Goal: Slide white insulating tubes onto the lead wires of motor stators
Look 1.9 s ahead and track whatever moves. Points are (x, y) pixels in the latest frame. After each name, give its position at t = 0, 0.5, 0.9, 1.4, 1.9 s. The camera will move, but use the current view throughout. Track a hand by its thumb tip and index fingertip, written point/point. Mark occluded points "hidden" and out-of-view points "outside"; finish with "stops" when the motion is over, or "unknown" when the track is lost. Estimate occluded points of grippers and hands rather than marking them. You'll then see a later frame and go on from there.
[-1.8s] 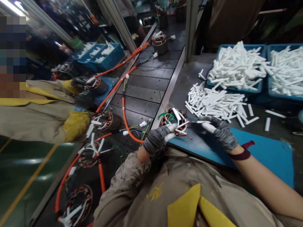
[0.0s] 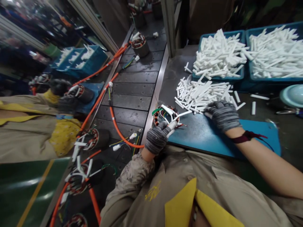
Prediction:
white insulating tube: hidden (209, 112) (192, 126) (178, 124) (177, 126)
right hand: (205, 112)/(206, 110) (205, 113)/(205, 110) (188, 129)/(185, 123) (181, 128)/(175, 124) (185, 124)/(182, 129)

